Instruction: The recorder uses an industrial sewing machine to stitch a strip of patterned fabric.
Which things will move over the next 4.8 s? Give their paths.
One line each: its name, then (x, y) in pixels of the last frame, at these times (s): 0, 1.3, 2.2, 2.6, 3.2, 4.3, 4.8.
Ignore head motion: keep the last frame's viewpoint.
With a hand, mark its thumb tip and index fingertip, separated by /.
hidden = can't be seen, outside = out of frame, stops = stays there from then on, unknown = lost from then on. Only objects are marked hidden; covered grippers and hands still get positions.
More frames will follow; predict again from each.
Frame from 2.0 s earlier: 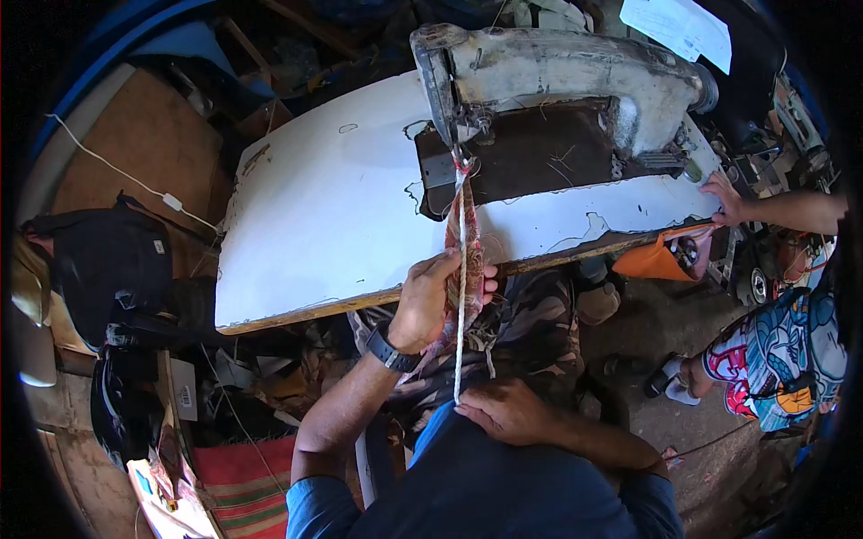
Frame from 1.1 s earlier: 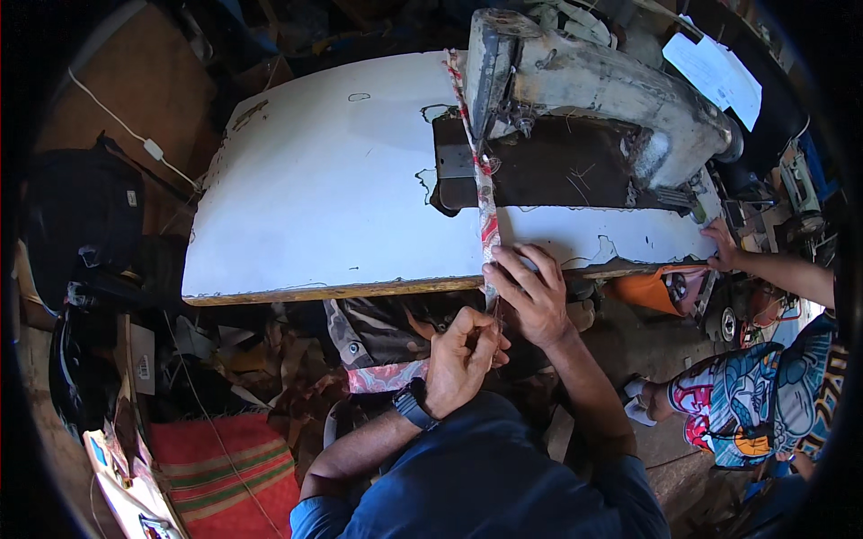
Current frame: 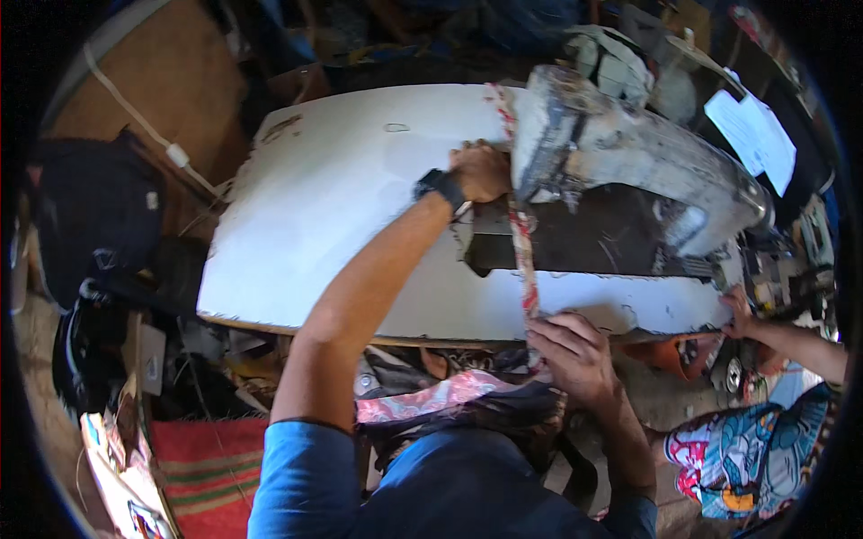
red patterned fabric strip: (525, 263) (515, 262) (482, 299) (510, 296) (522, 282) (518, 268) (524, 272)
white cord: hidden (521, 319) (523, 317) (533, 372) hidden hidden hidden
left hand: (503, 185)/(494, 176) (497, 117)/(493, 110) (466, 298)/(454, 266) (501, 346)/(499, 342) (522, 402)/(526, 397) (501, 176)/(494, 167) (500, 184)/(506, 165)
right hand: (545, 352)/(534, 336) (536, 272)/(522, 240) (529, 375)/(536, 375) (521, 449)/(512, 436) (541, 339)/(533, 312) (538, 350)/(528, 336) (546, 349)/(535, 330)

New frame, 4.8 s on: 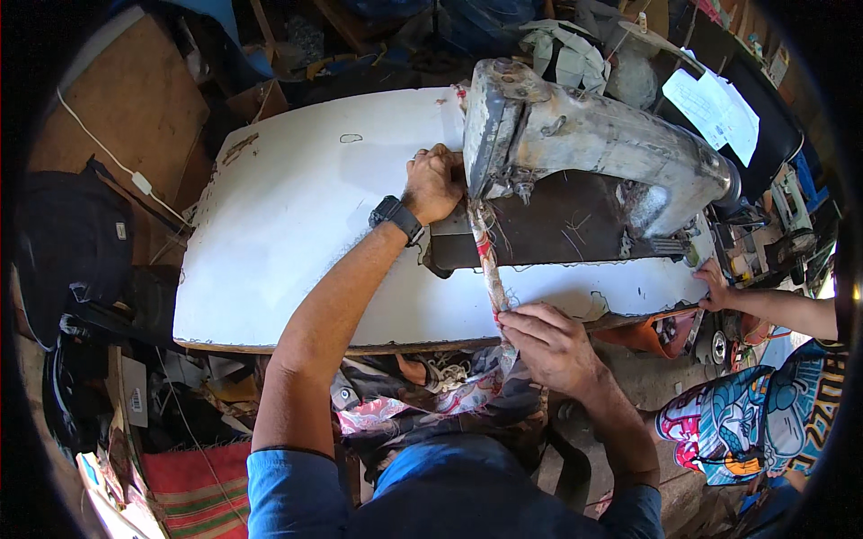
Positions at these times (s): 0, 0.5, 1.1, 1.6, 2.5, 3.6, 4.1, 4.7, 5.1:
red patterned fabric strip: (489, 269) (491, 256) (489, 267) (460, 291) (486, 332) (491, 283) (496, 262) (496, 274) (470, 289)
white cord: hidden (499, 339) (500, 322) (490, 317) (472, 467) hidden (498, 350) (503, 322) (488, 319)
left hand: (460, 184)/(464, 165) (462, 157)/(458, 146) (458, 127)/(452, 117) (426, 149)/(422, 147) (482, 403)/(484, 384) (460, 179)/(454, 171) (455, 144)/(449, 141) (452, 120)/(444, 118) (429, 120)/(422, 110)
right hand: (519, 343)/(506, 326) (517, 300)/(505, 284) (502, 261)/(489, 242) (491, 254)/(490, 244) (477, 492)/(481, 483) (520, 358)/(508, 344) (524, 309)/(510, 294) (507, 269)/(492, 252) (502, 256)/(478, 236)

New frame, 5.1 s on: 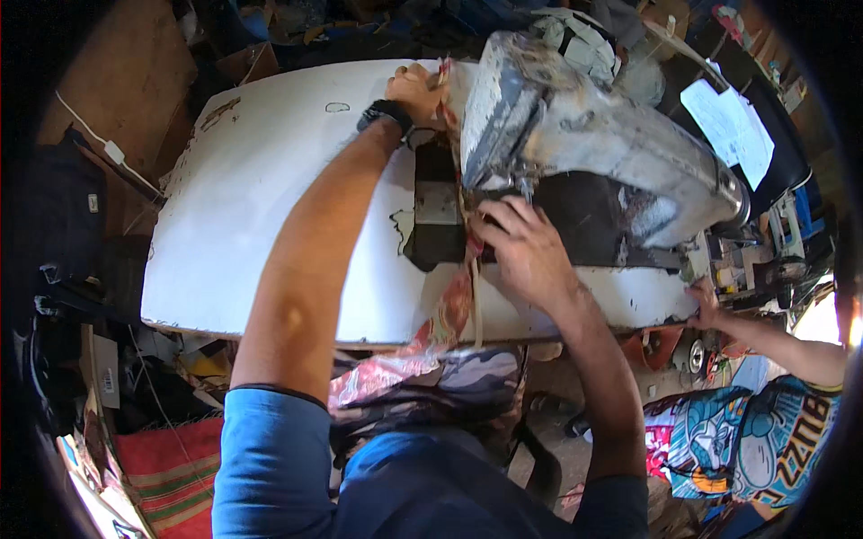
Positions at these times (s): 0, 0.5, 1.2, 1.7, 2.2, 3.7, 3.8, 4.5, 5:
red patterned fabric strip: (462, 276) (466, 291) (474, 338) (489, 282) (482, 232) (490, 257) (491, 256) (491, 240) (488, 259)
white cord: (477, 310) (491, 322) (450, 480) (471, 428) (487, 385) (500, 359) (499, 357) (494, 316) (488, 318)
left hand: (440, 93)/(434, 82) (455, 312)/(441, 290) (464, 424)/(466, 402) (494, 430)/(498, 421) (531, 319)/(526, 267) (469, 142)/(466, 132) (469, 140)/(465, 131) (472, 109)/(463, 101) (473, 92)/(458, 87)
right hand: (502, 248)/(479, 223) (476, 365)/(493, 344) (462, 494)/(466, 487) (502, 355)/(494, 336) (499, 364)/(489, 340) (515, 337)/(504, 319) (515, 334)/(505, 315) (512, 277)/(498, 258) (509, 259)/(489, 230)

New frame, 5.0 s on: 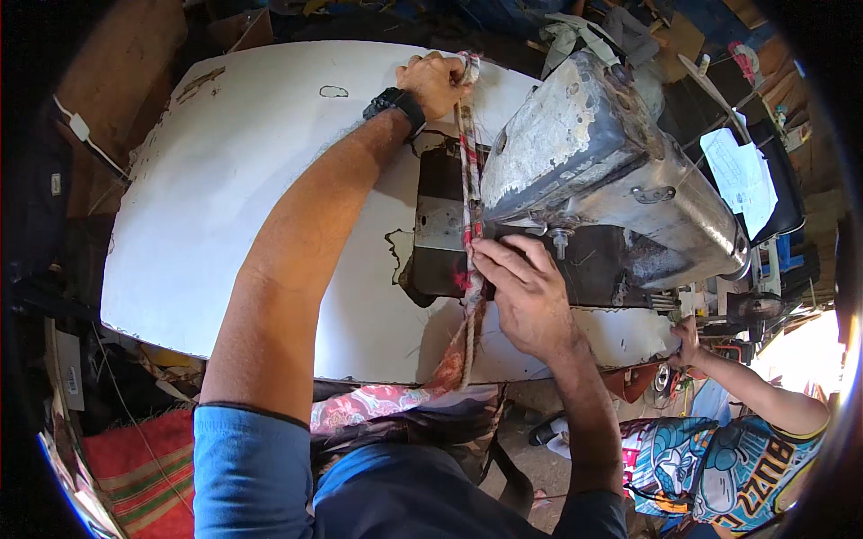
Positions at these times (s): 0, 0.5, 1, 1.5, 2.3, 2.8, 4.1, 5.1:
red patterned fabric strip: (472, 283) (447, 320) (434, 309) (445, 329) (477, 343) (481, 305) (479, 273) (454, 282)
white cord: (469, 348) (461, 342) (449, 320) (445, 347) hidden hidden (474, 378) (461, 345)
left hand: (471, 89)/(455, 81) (416, 187)/(408, 164) (443, 245)/(449, 234) (455, 388)/(440, 351) (462, 460)/(467, 442) (463, 389)/(456, 369) (462, 127)/(457, 118) (449, 85)/(447, 72)
right hand: (498, 288)/(480, 256) (491, 344)/(487, 329) (426, 381)/(439, 359) (440, 410)/(435, 404) (496, 435)/(505, 427) (487, 385)/(483, 371) (507, 344)/(494, 325) (482, 290)/(480, 269)

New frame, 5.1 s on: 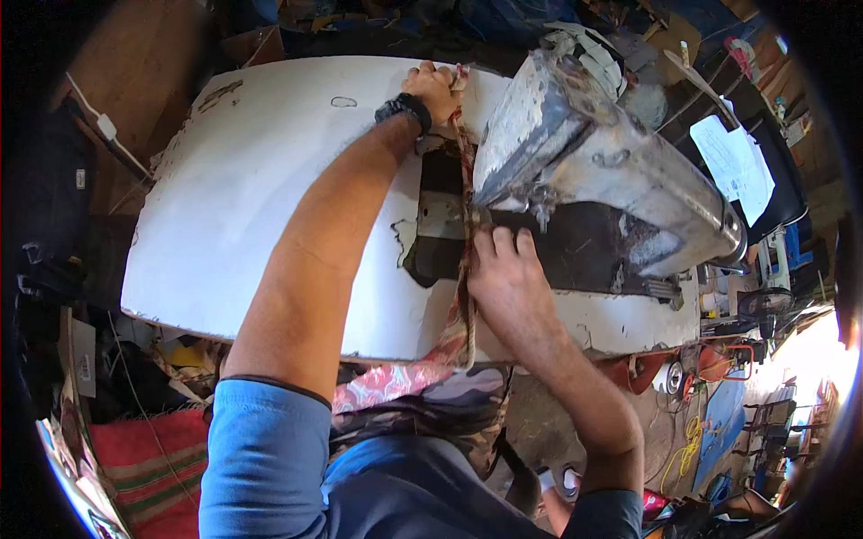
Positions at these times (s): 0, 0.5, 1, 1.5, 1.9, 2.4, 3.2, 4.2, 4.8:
red patterned fabric strip: (464, 276) (462, 306) (455, 339) (480, 319) (477, 295) (473, 271) (481, 272) (474, 268) (441, 329)
white cord: (471, 337) (483, 321) (475, 431) hidden hidden hidden hidden (473, 329) (480, 321)
left hand: (455, 92)/(452, 81) (374, 300)/(364, 270) (441, 424)/(452, 399) (464, 456)/(468, 446) (480, 458)/(474, 446) (466, 160)/(456, 148) (462, 149)/(464, 136) (460, 97)/(453, 84) (406, 152)/(402, 137)
right hand: (487, 277)/(485, 258) (477, 384)/(481, 368) outside/(454, 531) (509, 401)/(520, 381) (492, 379)/(484, 362) (490, 375)/(482, 362) (502, 349)/(492, 330) (495, 274)/(482, 244) (504, 340)/(503, 334)

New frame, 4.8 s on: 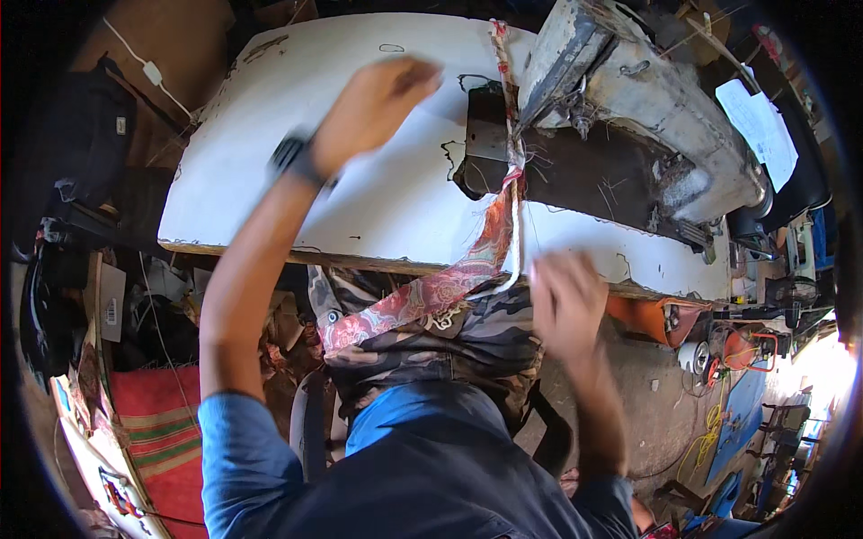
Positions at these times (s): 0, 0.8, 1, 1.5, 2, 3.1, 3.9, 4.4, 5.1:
red patterned fabric strip: (494, 236) (494, 236) (494, 236) (494, 236) (494, 236) (492, 275) (516, 247) (523, 239) (509, 211)
white cord: (516, 249) (613, 270) (607, 278) (553, 300) (564, 332) (492, 341) (502, 396) (506, 426) (479, 340)
left hand: (443, 90)/(439, 80) (456, 354)/(461, 333) (466, 345)/(479, 318) (412, 341)/(441, 318) (253, 316)/(276, 315) (467, 362)/(481, 353) (492, 385)/(496, 379) (511, 402)/(517, 391) (493, 115)/(485, 106)
right hand: (540, 269)/(540, 262) (645, 331)/(606, 286) (639, 343)/(598, 287) (560, 326)/(547, 308) (681, 297)/(677, 267) (477, 484)/(469, 471) (549, 251)/(569, 212) (524, 307)/(523, 289) (528, 327)/(522, 309)

